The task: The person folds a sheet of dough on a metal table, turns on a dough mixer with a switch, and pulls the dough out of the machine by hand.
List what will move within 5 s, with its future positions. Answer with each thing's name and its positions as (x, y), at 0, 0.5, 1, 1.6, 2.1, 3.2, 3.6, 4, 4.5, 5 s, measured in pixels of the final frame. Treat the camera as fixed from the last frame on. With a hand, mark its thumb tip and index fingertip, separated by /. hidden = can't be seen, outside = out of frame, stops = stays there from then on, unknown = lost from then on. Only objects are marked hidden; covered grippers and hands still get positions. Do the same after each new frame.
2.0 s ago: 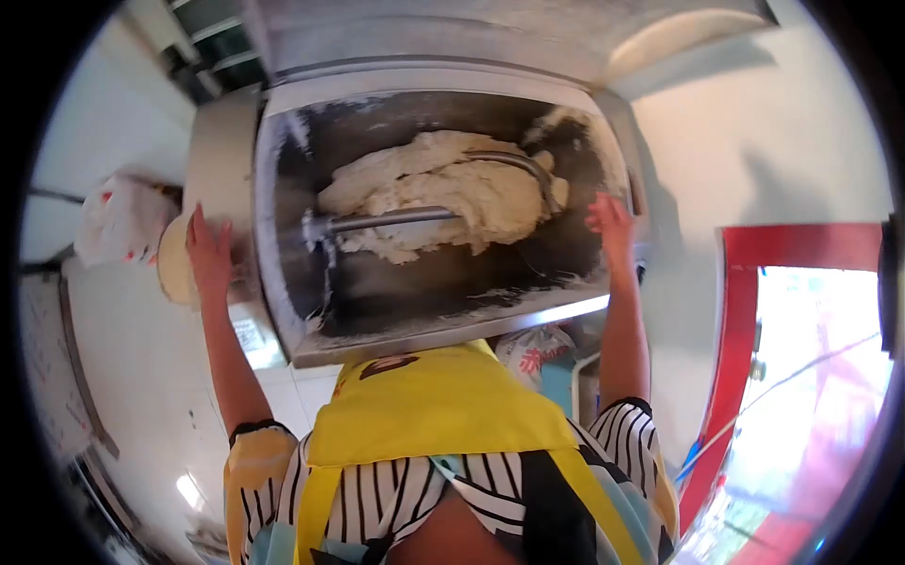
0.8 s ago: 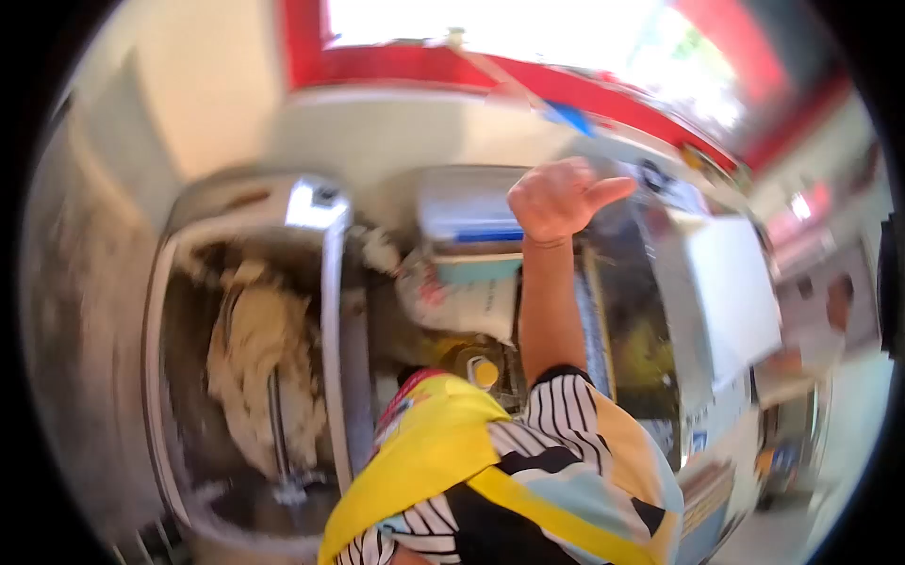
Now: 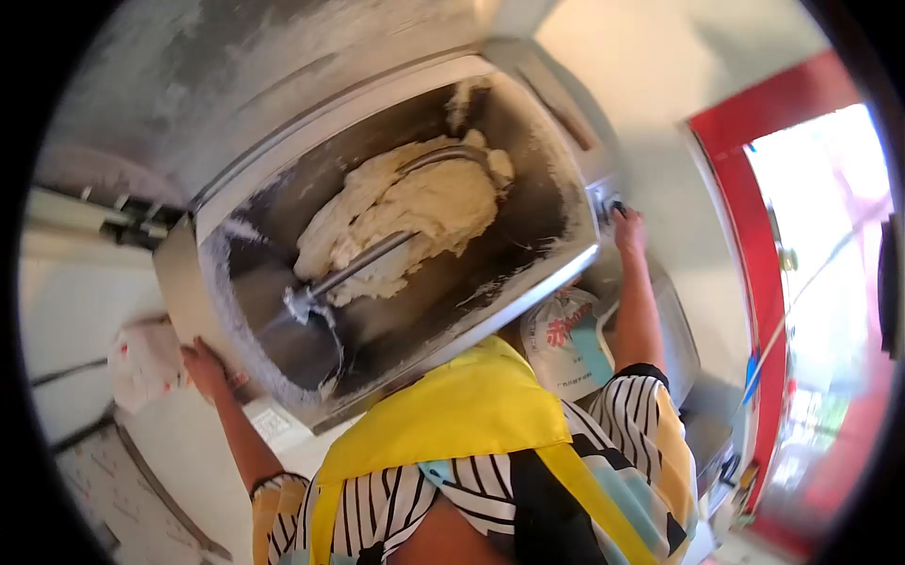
large mass of white dough: (406, 215) (406, 215) (406, 215) (406, 215) (406, 215) (406, 215) (406, 215) (406, 215) (402, 235) (401, 259)
right hand: (615, 211)/(624, 211) (614, 201)/(621, 205) (619, 199)/(621, 211) (617, 204)/(622, 214) (613, 206)/(619, 214) (610, 212)/(620, 215) (609, 213)/(618, 217) (619, 213)/(625, 196) (367, 182)/(364, 168) (284, 221)/(287, 201)

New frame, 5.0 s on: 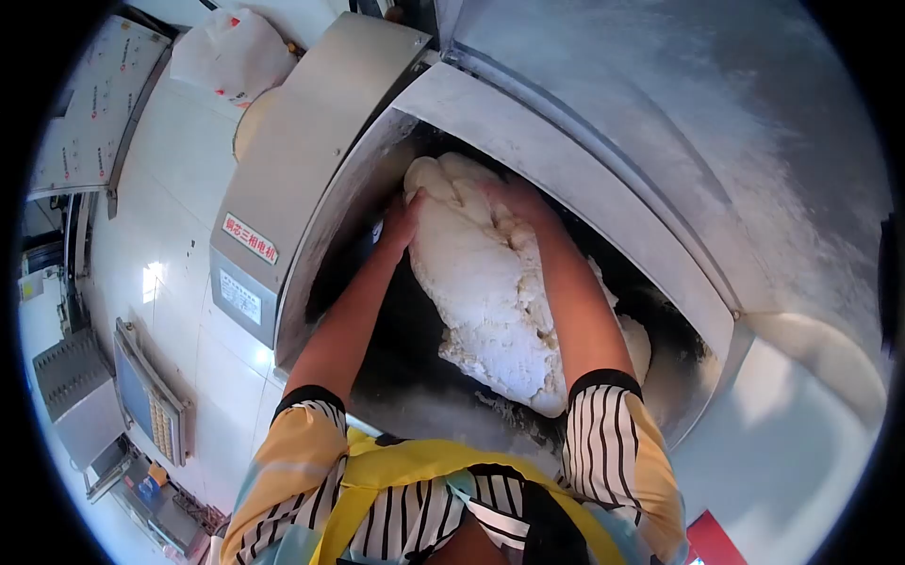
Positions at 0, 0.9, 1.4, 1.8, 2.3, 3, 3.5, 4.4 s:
large mass of white dough: (488, 290) (516, 338) (496, 341) (492, 340) (511, 347) (487, 343) (477, 328) (479, 337)
left hand: (422, 192)/(411, 193) (444, 261)/(446, 304) (445, 319)/(443, 301) (447, 357)/(454, 301) (567, 356)/(581, 314) (533, 370)/(548, 354) (431, 296)/(431, 270) (416, 275)/(410, 262)
right hand: (483, 186)/(505, 165) (489, 403)/(500, 369) (498, 360)/(517, 318) (464, 380)/(481, 343) (599, 397)/(614, 397) (535, 398)/(542, 404) (497, 405)/(513, 391) (427, 318)/(435, 301)

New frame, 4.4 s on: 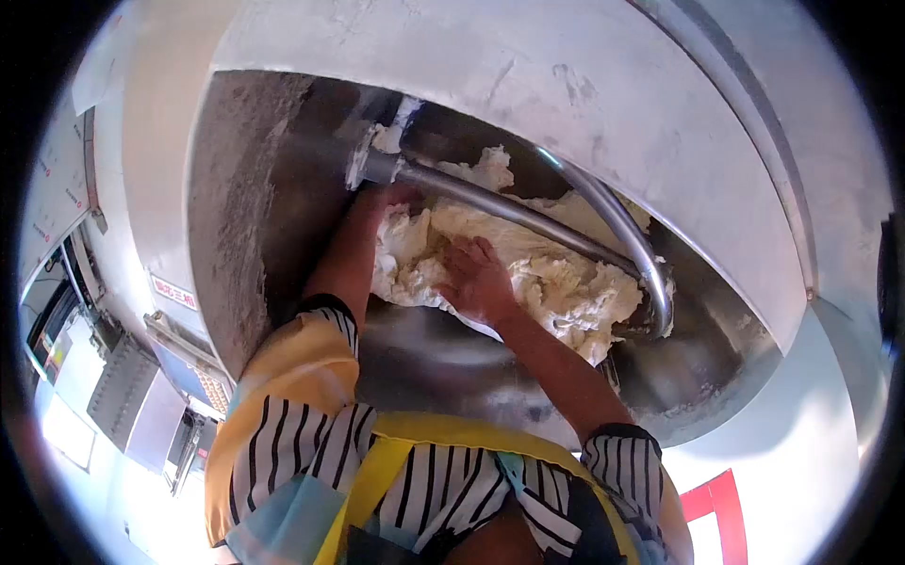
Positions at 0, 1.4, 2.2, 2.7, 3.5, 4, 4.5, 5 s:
large mass of white dough: (509, 266) (511, 271) (515, 289) (553, 307) (511, 302) (491, 281) (489, 266) (482, 265)
long kitchen knife: hidden hidden hidden hidden (684, 440) (503, 311) (487, 266) (489, 254)
left hand: (421, 203)/(412, 184) (381, 228)/(376, 224) (433, 201)/(437, 208) (460, 233)/(470, 234) (464, 302)/(483, 265) (443, 287)/(467, 259) (446, 274)/(458, 250) (466, 283)/(473, 267)
right hand: (439, 288)/(446, 260) (392, 241)/(409, 245) (473, 311)/(474, 305) (670, 451)/(653, 430) (633, 480)/(652, 467) (508, 360)/(525, 338) (491, 292)/(495, 279) (497, 293)/(501, 284)

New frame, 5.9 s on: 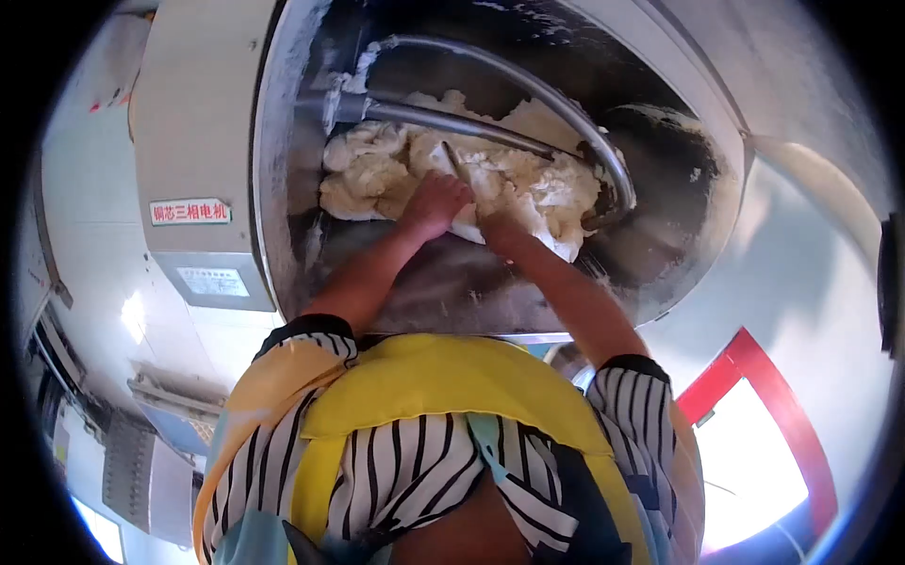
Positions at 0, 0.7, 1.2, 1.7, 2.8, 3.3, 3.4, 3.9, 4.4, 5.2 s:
large mass of white dough: (467, 177) (476, 178) (477, 178) (511, 182) (537, 181) stops
cut chunk of white dough: hidden hidden hidden hidden (408, 165) (387, 165) (386, 165) (388, 173) (397, 175) (398, 181)
long kitchen knife: (464, 181) (530, 231) (457, 177) (508, 252) hidden hidden hidden hidden hidden hidden
left hand: (458, 206)/(466, 194) (455, 206)/(465, 197) (423, 187)/(426, 182) (396, 168)/(402, 160) (424, 188)/(427, 184) (372, 170)/(337, 155) (378, 157)/(342, 151) (344, 179)/(330, 170) (342, 153)/(354, 166) (341, 145)/(359, 149)
right hand: (488, 241)/(488, 241) (553, 269)/(551, 256) (468, 213)/(469, 213) (536, 281)/(537, 281) (462, 192)/(450, 194) (429, 142)/(422, 141) (426, 147)/(418, 147) (443, 145)/(426, 151) stops

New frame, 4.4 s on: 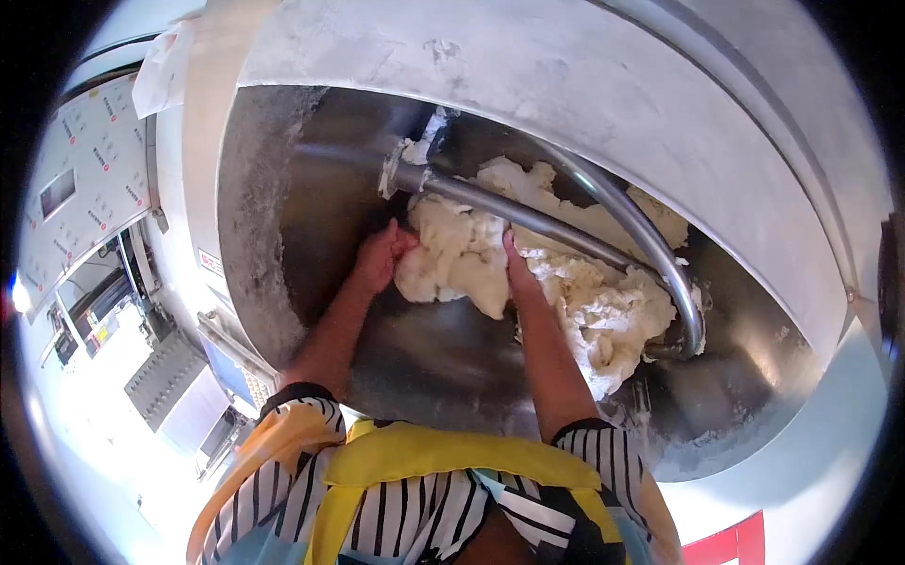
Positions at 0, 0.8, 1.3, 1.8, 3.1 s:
cut chunk of white dough: (452, 254) (453, 260) (454, 258) (475, 335) (507, 400)
left hand: (396, 223)/(406, 238) (406, 208)/(427, 213) (421, 190)/(434, 195) (446, 277)/(459, 276) (512, 321)/(520, 293)
right hand: (508, 233)/(491, 237) (502, 233)/(486, 237) (496, 230)/(483, 235) (525, 343)/(508, 322) (515, 503)/(571, 426)

